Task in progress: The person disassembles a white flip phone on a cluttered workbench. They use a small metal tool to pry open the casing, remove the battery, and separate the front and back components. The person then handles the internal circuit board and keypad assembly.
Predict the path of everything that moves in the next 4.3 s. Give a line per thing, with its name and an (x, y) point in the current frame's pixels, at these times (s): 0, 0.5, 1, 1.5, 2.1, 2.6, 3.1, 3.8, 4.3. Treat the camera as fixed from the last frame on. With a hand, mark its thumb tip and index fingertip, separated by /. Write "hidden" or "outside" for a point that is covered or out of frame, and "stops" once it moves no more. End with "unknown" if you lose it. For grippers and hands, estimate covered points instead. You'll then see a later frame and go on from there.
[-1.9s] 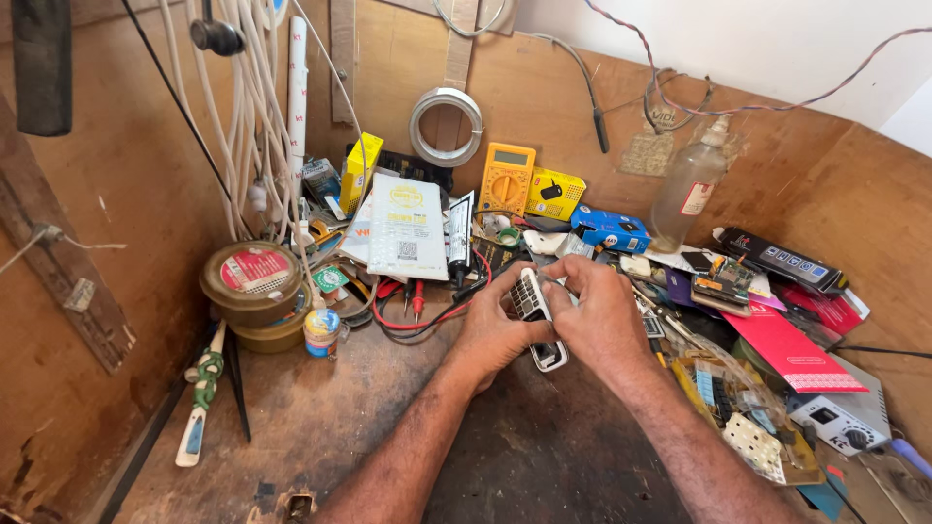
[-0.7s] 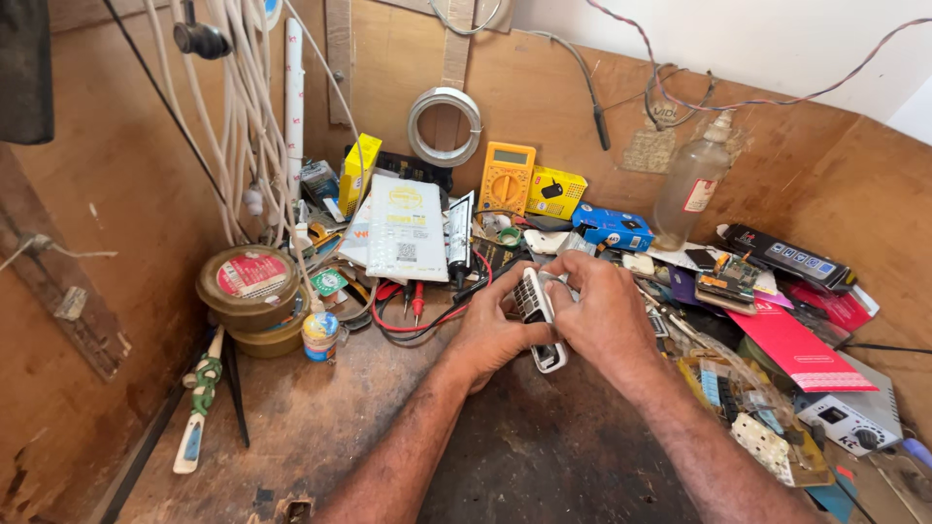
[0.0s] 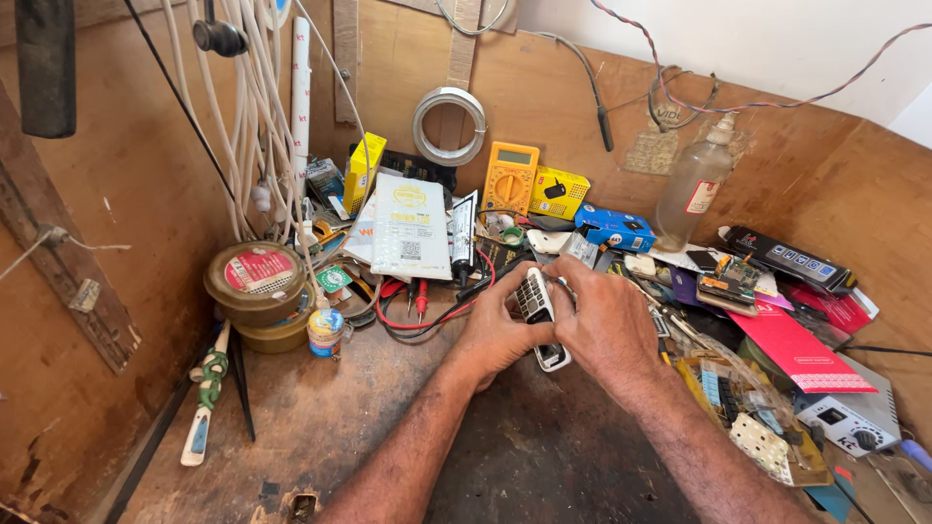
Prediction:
small metal pry tool: (562, 284) (568, 282) (573, 276) (562, 278) (560, 278) (557, 277) (559, 277) (582, 271) (582, 262)
left hand: (563, 332)/(552, 272) (561, 328)/(543, 263) (559, 326)/(540, 266) (559, 325)/(536, 278) (559, 327)/(545, 268) (560, 329)/(542, 269) (561, 329)/(547, 270) (560, 314)/(535, 262) (567, 322)/(539, 246)
right hand: (554, 291)/(556, 277) (560, 294)/(564, 277) (560, 281)/(565, 276) (552, 282)/(553, 270) (551, 285)/(549, 271) (548, 281)/(548, 275) (542, 277)/(540, 273) (569, 275)/(570, 267) (572, 268)/(574, 254)

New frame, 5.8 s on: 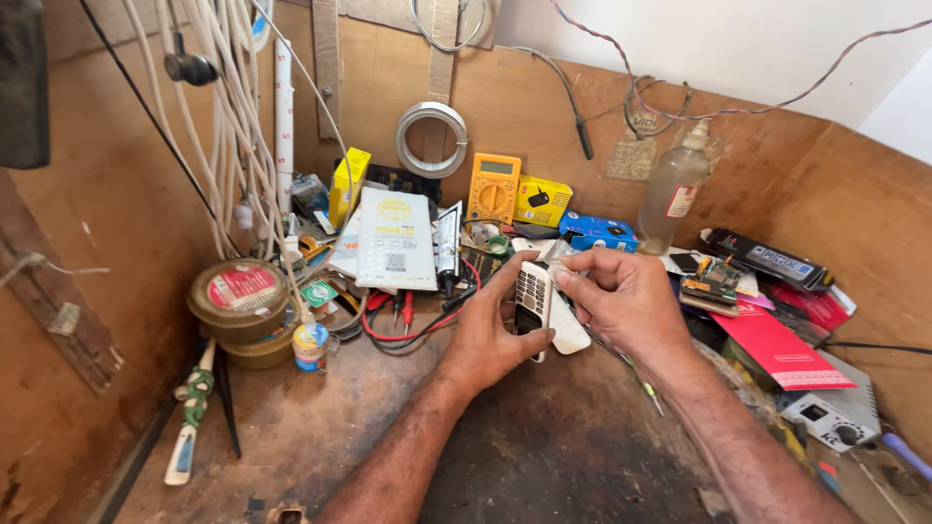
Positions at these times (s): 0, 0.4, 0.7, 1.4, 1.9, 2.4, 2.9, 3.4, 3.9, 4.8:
white keypad phone: (532, 309) (530, 299) (537, 301) (534, 300) (532, 297) (553, 305) (549, 292) (528, 303) (520, 309) (522, 313)
small metal pry tool: (571, 272) (582, 278) (587, 296) (580, 291) (580, 291) (592, 332) (604, 339) (581, 344) (585, 350) (564, 335)
left hand: (551, 337)/(534, 251) (544, 327)/(535, 247) (536, 329)/(547, 259) (534, 329)/(546, 253) (533, 327)/(534, 249) (531, 332)/(555, 277) (514, 281)/(538, 289) (529, 287)/(524, 275) (527, 293)/(498, 255) (531, 301)/(517, 262)
right hand: (556, 275)/(552, 274) (569, 282)/(568, 268) (578, 305)/(569, 291) (574, 302)/(569, 285) (573, 302)/(573, 284) (550, 331)/(558, 318) (567, 328)/(574, 310) (545, 341)/(564, 314) (563, 339)/(567, 320) (549, 333)/(546, 333)

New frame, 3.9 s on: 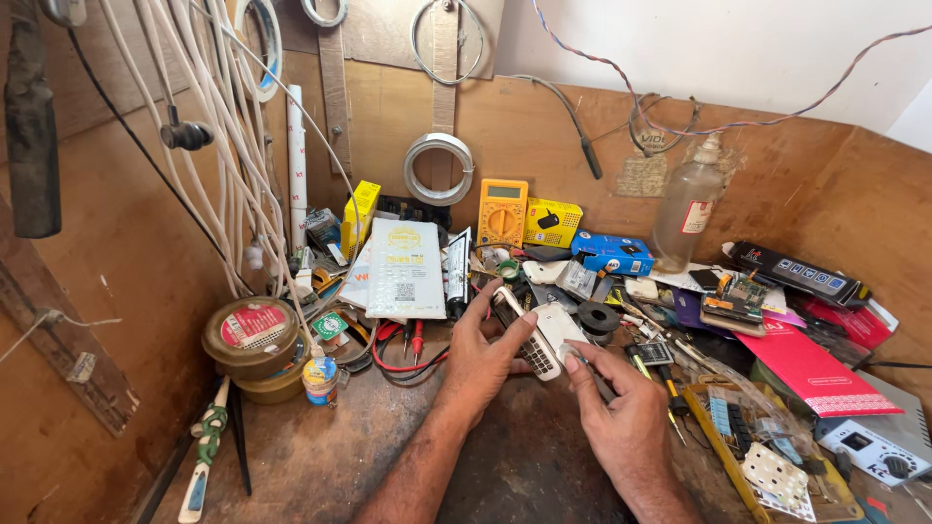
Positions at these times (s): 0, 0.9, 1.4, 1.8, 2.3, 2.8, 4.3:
small metal pry tool: (593, 374) (570, 359) (554, 358) (575, 363) (561, 360) (576, 345) (571, 357)
left hand: (530, 318)/(502, 279) (536, 326)/(522, 286) (523, 308)/(519, 288) (528, 313)/(523, 291) (529, 314)/(527, 296) (522, 309)/(519, 289) (524, 308)/(521, 291)
right hand: (570, 364)/(573, 343) (554, 357)/(553, 357) (550, 364)/(554, 349) (556, 363)/(561, 347) (563, 371)/(571, 355) (562, 351)/(567, 330) (554, 354)/(559, 336)

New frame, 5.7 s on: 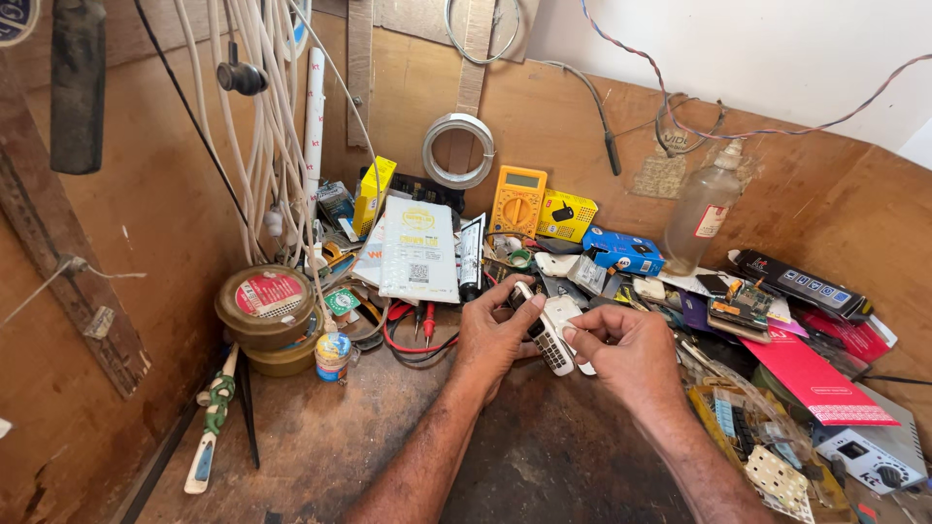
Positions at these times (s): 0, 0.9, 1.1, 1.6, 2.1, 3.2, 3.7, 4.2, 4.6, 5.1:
small metal pry tool: (581, 330) (573, 326) (569, 325) (562, 322) (562, 329) (610, 361) stops
right hand: (567, 334)/(567, 332) (565, 332)/(567, 332) (563, 328)/(565, 333) (567, 332)/(572, 330) (565, 334)/(567, 331) (590, 341)/(593, 334) stops

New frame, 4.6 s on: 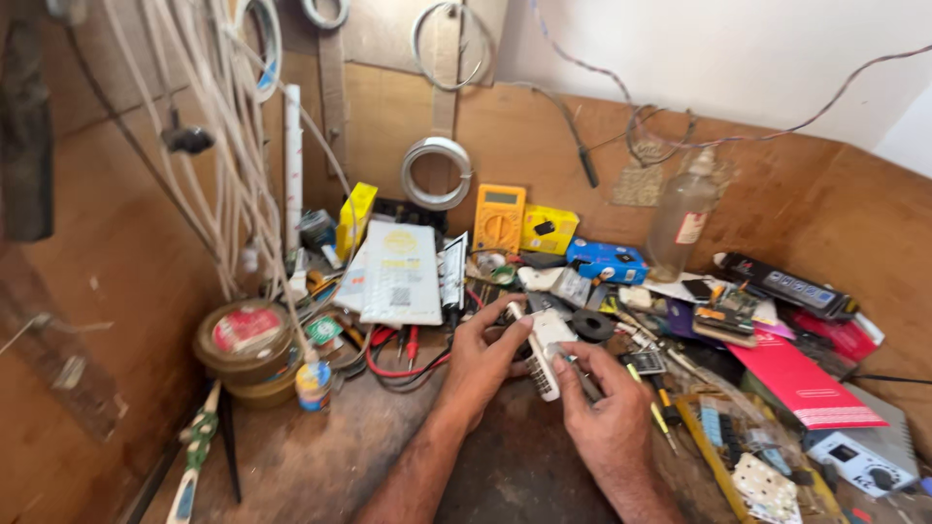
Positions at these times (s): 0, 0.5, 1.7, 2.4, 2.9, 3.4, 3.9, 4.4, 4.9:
small metal pry tool: (578, 373) (583, 369) (561, 352) (555, 350) (556, 346) (557, 343) (555, 344) (551, 342) (558, 347)
right hand: (557, 358)/(564, 344) (563, 357)/(567, 342) (551, 352)/(557, 343) (551, 356)/(554, 348) (546, 363)/(549, 358) (548, 351)/(551, 354) (554, 353)/(560, 349) stops

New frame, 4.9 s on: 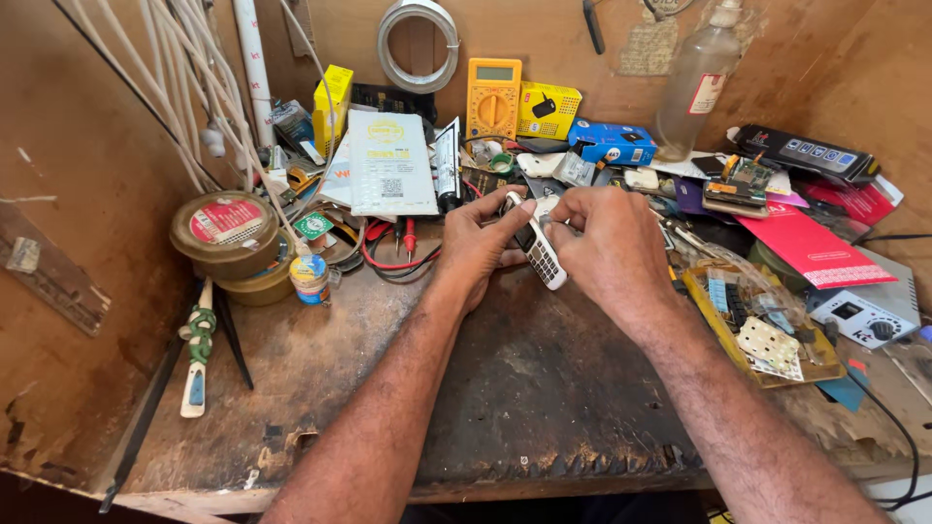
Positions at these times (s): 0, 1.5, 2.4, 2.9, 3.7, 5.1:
small metal pry tool: (558, 224) (562, 232) (580, 245) (572, 229) (558, 221) (550, 223)
right hand: (552, 228)/(559, 220) (556, 236)/(562, 226) (566, 239)/(570, 237) (555, 225)/(562, 223) (551, 225)/(560, 219) (550, 225)/(553, 222)

